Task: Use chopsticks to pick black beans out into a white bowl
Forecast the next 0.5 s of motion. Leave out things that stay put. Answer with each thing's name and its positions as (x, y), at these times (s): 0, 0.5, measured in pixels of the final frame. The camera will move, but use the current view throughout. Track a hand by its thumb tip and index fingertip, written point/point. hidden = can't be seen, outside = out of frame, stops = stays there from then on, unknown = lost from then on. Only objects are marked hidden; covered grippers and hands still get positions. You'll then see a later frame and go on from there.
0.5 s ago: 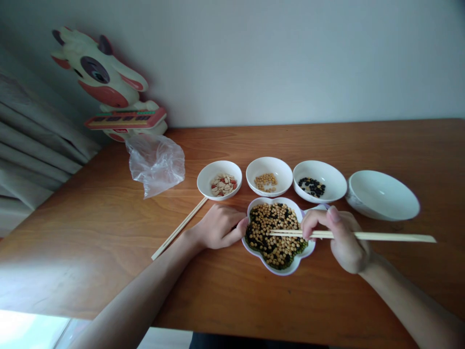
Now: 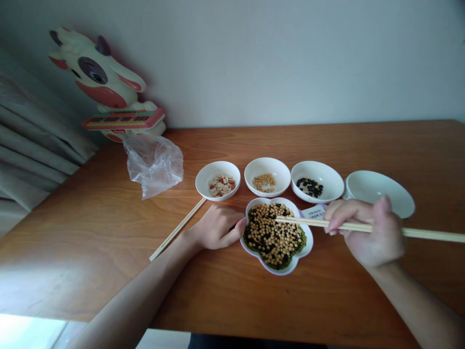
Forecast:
pair of wooden chopsticks: (375, 229) (386, 218)
right hand: (388, 197)/(337, 231) (437, 201)/(354, 210)

